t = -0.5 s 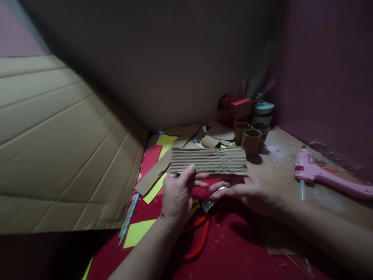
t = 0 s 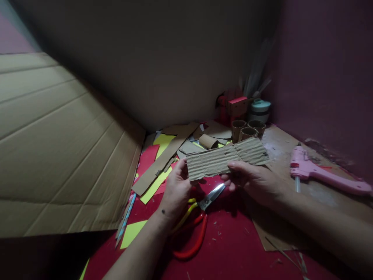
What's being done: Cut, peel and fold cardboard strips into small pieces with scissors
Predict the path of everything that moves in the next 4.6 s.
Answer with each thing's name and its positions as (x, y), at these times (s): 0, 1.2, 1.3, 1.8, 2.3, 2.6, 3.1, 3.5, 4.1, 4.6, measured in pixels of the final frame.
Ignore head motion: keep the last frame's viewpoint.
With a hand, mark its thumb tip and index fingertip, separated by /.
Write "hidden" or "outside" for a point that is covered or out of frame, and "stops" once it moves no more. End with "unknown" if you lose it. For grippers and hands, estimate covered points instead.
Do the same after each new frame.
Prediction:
corrugated cardboard strip: (227, 158) (273, 149) (277, 149) (281, 153) (277, 157) (273, 160) (270, 161) (265, 161) stops
scissors with red and yellow handles: (199, 209) (176, 206) (171, 208) (193, 203) (215, 199) (212, 198) (212, 197) (210, 199) stops
left hand: (206, 177)/(202, 162) (183, 218)/(183, 197) (186, 219)/(184, 201) unknown
right hand: (227, 163)/(224, 170) (240, 150)/(231, 164) (243, 148)/(233, 162) (248, 148)/(234, 149) (243, 151)/(229, 152) (242, 154)/(222, 155) (238, 155)/(224, 156) (237, 155)/(226, 159) (238, 156)/(224, 156) (235, 158)/(223, 159)

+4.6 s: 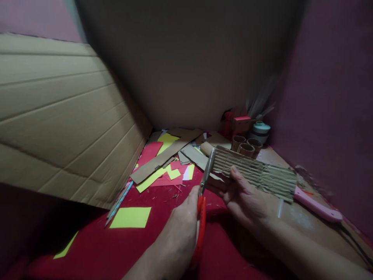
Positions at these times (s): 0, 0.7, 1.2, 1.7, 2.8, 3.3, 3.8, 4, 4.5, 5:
corrugated cardboard strip: (254, 173) (246, 170) (220, 178) (220, 179) (216, 184) (215, 186) (213, 184) (213, 183) (215, 186) (203, 168)
scissors with red and yellow handles: (202, 198) (184, 182) (175, 180) stops
left hand: (204, 203)/(207, 207) (189, 188)/(188, 190) (188, 194)/(202, 178) (210, 198)/(220, 198) (205, 201)/(214, 195) (208, 204)/(214, 197) (208, 200)/(212, 195) (211, 196)/(213, 197) (211, 200)/(210, 200) (202, 190)/(203, 186)
right hand: (230, 165)/(220, 164) (225, 170)/(220, 173) (216, 191)/(214, 187) (221, 193)/(213, 177) (218, 186)/(228, 192) (217, 190)/(212, 189) (214, 189)/(210, 189) (212, 190)/(211, 193) (209, 199)/(206, 197) (215, 192)/(219, 179)

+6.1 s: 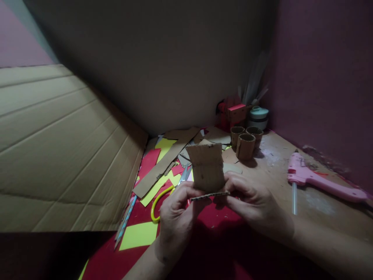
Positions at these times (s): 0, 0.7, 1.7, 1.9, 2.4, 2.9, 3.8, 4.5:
corrugated cardboard strip: (207, 173) (205, 170) (202, 170) (201, 168) (202, 170) (200, 168) (206, 168) (208, 170)
left hand: (207, 196)/(207, 201) (209, 190)/(195, 200) (206, 185)/(204, 188) (203, 182)/(202, 187) (205, 190)/(204, 191) (205, 190)/(204, 191) (210, 191)/(204, 183) (212, 193)/(211, 190)
right hand: (223, 197)/(225, 207) (211, 187)/(224, 194) (211, 188)/(224, 191) (211, 185)/(221, 187) (212, 182)/(221, 185) (210, 183)/(221, 189) (206, 192)/(210, 202) (206, 191)/(212, 197)

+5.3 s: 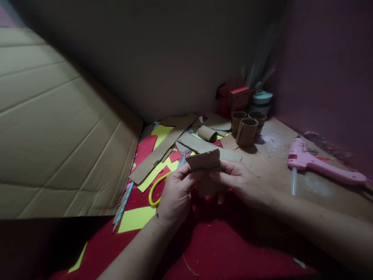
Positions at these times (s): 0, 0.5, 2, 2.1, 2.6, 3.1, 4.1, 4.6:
corrugated cardboard strip: (206, 170) (210, 176) (216, 193) (216, 193) (215, 188) (215, 187) (213, 180) (223, 199)
left hand: (204, 171)/(206, 161) (205, 172)/(209, 171) (209, 173)/(207, 176) (209, 173)/(206, 177) (206, 175)/(204, 181) (209, 179)/(210, 183) (214, 178)/(217, 189) (224, 196)/(224, 206)
right hand: (207, 174)/(198, 168) (209, 171)/(203, 169) (214, 186)/(213, 189) (214, 186)/(211, 188) (213, 179)/(207, 176) (209, 175)/(208, 182) (210, 181)/(209, 176) (217, 182)/(223, 207)

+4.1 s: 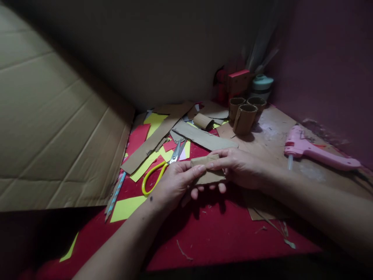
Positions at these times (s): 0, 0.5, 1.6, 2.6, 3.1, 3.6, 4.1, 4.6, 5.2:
corrugated cardboard strip: (207, 169) (217, 187) (218, 189) (210, 182) (207, 181) (209, 187) (214, 177) (209, 168) (218, 173)
left hand: (208, 166)/(211, 178) (218, 184)/(218, 194) (221, 181)/(213, 192) (214, 176)/(203, 184) (210, 176)/(204, 183) (213, 183)/(203, 188) (216, 182)/(211, 184) (215, 178)/(217, 190) (224, 188)/(218, 195)
right hand: (204, 169)/(204, 165) (211, 170)/(217, 195) (214, 202)/(210, 215) (207, 192)/(213, 212) (206, 183)/(224, 217) (206, 169)/(208, 179) (211, 158)/(217, 170) (205, 161)/(209, 176) (209, 159)/(220, 169)

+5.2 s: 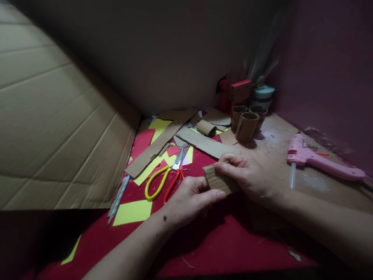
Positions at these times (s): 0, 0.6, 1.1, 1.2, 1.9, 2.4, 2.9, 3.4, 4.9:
corrugated cardboard strip: (221, 179) (215, 178) (215, 182) (216, 183) (217, 188) (213, 180) (212, 172) (211, 174) (205, 178)
left hand: (227, 194)/(221, 201) (214, 174)/(213, 196) (211, 172)/(222, 184) (214, 176)/(219, 191) (215, 179)/(209, 194) (209, 177)/(212, 191) (210, 173)/(210, 184) (208, 168)/(213, 175) (204, 163)/(202, 179)
right hand: (212, 165)/(223, 174) (210, 164)/(212, 181) (210, 170)/(209, 192) (210, 175)/(213, 199) (208, 168)/(212, 184) (211, 176)/(209, 196) (210, 169)/(209, 174) (207, 172)/(214, 181) (205, 182)/(218, 201)

